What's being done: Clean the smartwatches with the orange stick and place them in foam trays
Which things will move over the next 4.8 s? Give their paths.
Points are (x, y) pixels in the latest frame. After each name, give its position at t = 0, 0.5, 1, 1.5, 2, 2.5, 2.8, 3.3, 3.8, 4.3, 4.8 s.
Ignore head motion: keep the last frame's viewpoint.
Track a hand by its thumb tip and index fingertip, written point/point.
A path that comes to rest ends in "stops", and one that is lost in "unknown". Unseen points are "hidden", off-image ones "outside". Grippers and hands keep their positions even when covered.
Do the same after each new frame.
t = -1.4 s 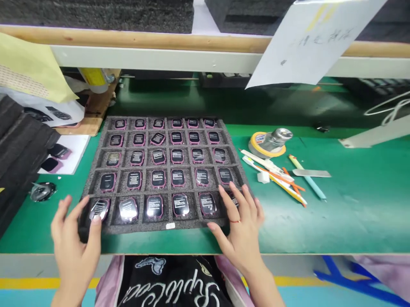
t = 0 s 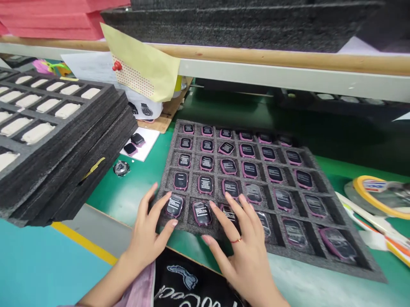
left hand: (172, 216)/(170, 192) (182, 201)/(177, 176) (182, 200)/(182, 179) (182, 180)/(178, 159) (181, 175)/(178, 154) (187, 161)/(181, 142) (187, 158)/(181, 140) (189, 155)/(181, 134) (193, 139)/(185, 126) (193, 140)/(182, 124) (190, 139)/(182, 125)
right hand: (210, 228)/(211, 202) (209, 206)/(212, 180) (241, 206)/(248, 179) (207, 186)/(208, 161) (219, 177)/(219, 155) (206, 159)/(207, 144) (210, 158)/(210, 143) (212, 150)/(214, 136) (205, 139)/(205, 128) (222, 141)/(226, 128) (231, 139)/(235, 126)

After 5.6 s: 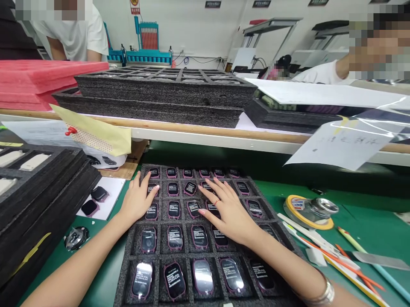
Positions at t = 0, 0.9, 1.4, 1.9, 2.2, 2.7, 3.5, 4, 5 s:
round black smartwatch: (318, 191) (318, 191) (310, 186) (331, 183) (304, 213) (241, 233) (231, 225) stops
left hand: (156, 186)/(148, 173) (191, 208)/(186, 185) (192, 204)/(189, 184) (195, 208)/(188, 185) (228, 224)/(224, 207) (236, 217)/(259, 243) (224, 218)/(246, 221) (227, 222)/(245, 214) (240, 237)/(242, 203)
right hand: (200, 210)/(198, 189) (314, 228)/(302, 222) (309, 179)/(314, 174) (314, 177)/(319, 178) (301, 217)/(304, 196) (237, 244)/(247, 210) (252, 240)/(253, 226) (250, 242)/(244, 233) (246, 223)/(252, 219)

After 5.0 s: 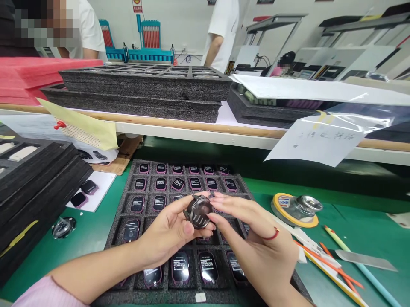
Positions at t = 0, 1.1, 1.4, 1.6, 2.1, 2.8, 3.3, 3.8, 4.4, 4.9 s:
round black smartwatch: (201, 212) (201, 221) (201, 223) (201, 223) (202, 222) (196, 275) (195, 273) (197, 276) (200, 280) (201, 280)
orange stick: (332, 267) (332, 267) (332, 267) (332, 267) (332, 267) (324, 256) (349, 240) (379, 224) outside outside
clear protective film: hidden (226, 214) (231, 204) (223, 212) hidden hidden hidden hidden hidden hidden
left hand: (197, 223)/(208, 194) (184, 205)/(219, 215) (186, 206)/(222, 218) (187, 207)/(219, 220) (200, 219)/(209, 232) (208, 278)/(204, 274) (207, 276)/(203, 273) (207, 279)/(201, 277) (209, 288)/(206, 284) (210, 289)/(202, 285)
right hand: (213, 213)/(214, 208) (231, 210)/(233, 211) (237, 204)/(240, 202) (232, 216)/(234, 213) (206, 232)/(204, 224) (326, 262)/(332, 257) (341, 240)/(351, 247) (326, 204)/(328, 207) outside (222, 304)/outside

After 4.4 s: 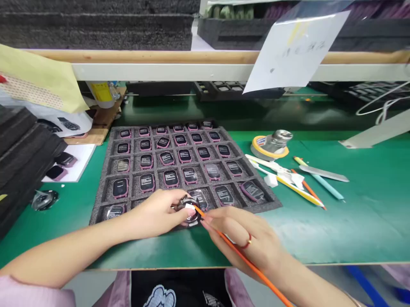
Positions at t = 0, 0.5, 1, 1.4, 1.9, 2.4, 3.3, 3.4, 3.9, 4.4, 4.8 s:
round black smartwatch: (190, 211) (190, 211) (189, 210) (191, 208) (189, 208) (188, 207) (177, 189) (179, 190) (184, 192) (187, 198) (188, 198)
orange stick: (243, 257) (233, 252) (228, 249) (231, 241) (227, 238) (229, 235) (202, 212) (208, 214) (216, 214) (200, 212) (206, 214)
left hand: (197, 212)/(195, 213) (198, 214)/(192, 215) (197, 211)/(189, 215) (196, 211)/(192, 214) (195, 212)/(190, 213) (196, 210)/(192, 210) (175, 167)/(182, 192) (176, 168)/(184, 193) (182, 170)/(201, 187) (186, 177)/(185, 193) (187, 179)/(181, 193)
right hand: (215, 221)/(213, 232) (208, 218)/(205, 231) (206, 218)/(204, 231) (208, 216)/(205, 230) (205, 212)/(202, 228) (213, 207)/(200, 191) (184, 199)/(179, 198) (192, 196)/(185, 199) (204, 206)/(189, 203) (176, 215)/(177, 180) (179, 218)/(182, 179)

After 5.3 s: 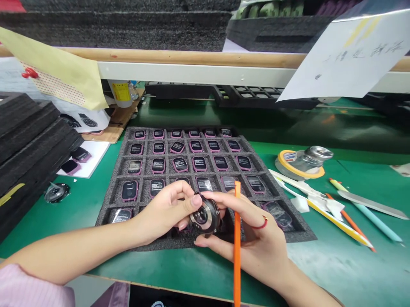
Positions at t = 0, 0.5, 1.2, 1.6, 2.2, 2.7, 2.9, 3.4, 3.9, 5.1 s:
orange stick: (237, 244) (234, 242) (254, 240) (242, 240) (242, 240) (241, 241) (240, 241) (265, 239) (254, 245) (240, 242)
left hand: (209, 194)/(191, 203) (219, 233)/(199, 198) (221, 261)/(205, 169) (226, 250)/(201, 198) (216, 243)/(202, 217) (217, 246)/(201, 212) (217, 246)/(200, 212) (220, 239)/(212, 195) (198, 218)/(211, 179) (202, 187)/(206, 204)
right hand: (195, 234)/(202, 195) (198, 240)/(205, 199) (206, 230)/(239, 225) (205, 224)/(234, 233) (205, 225)/(236, 231) (205, 226)/(236, 233) (206, 226)/(235, 234) (224, 215)/(237, 214) (205, 233)/(239, 223) (201, 232)/(236, 236)

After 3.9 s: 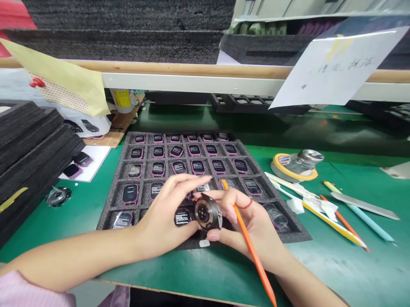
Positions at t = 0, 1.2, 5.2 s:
orange stick: (249, 243) (237, 241) hidden
left hand: (198, 219)/(208, 182) (200, 188)/(204, 205) unknown
right hand: (203, 233)/(236, 223) (200, 232)/(233, 235) unknown

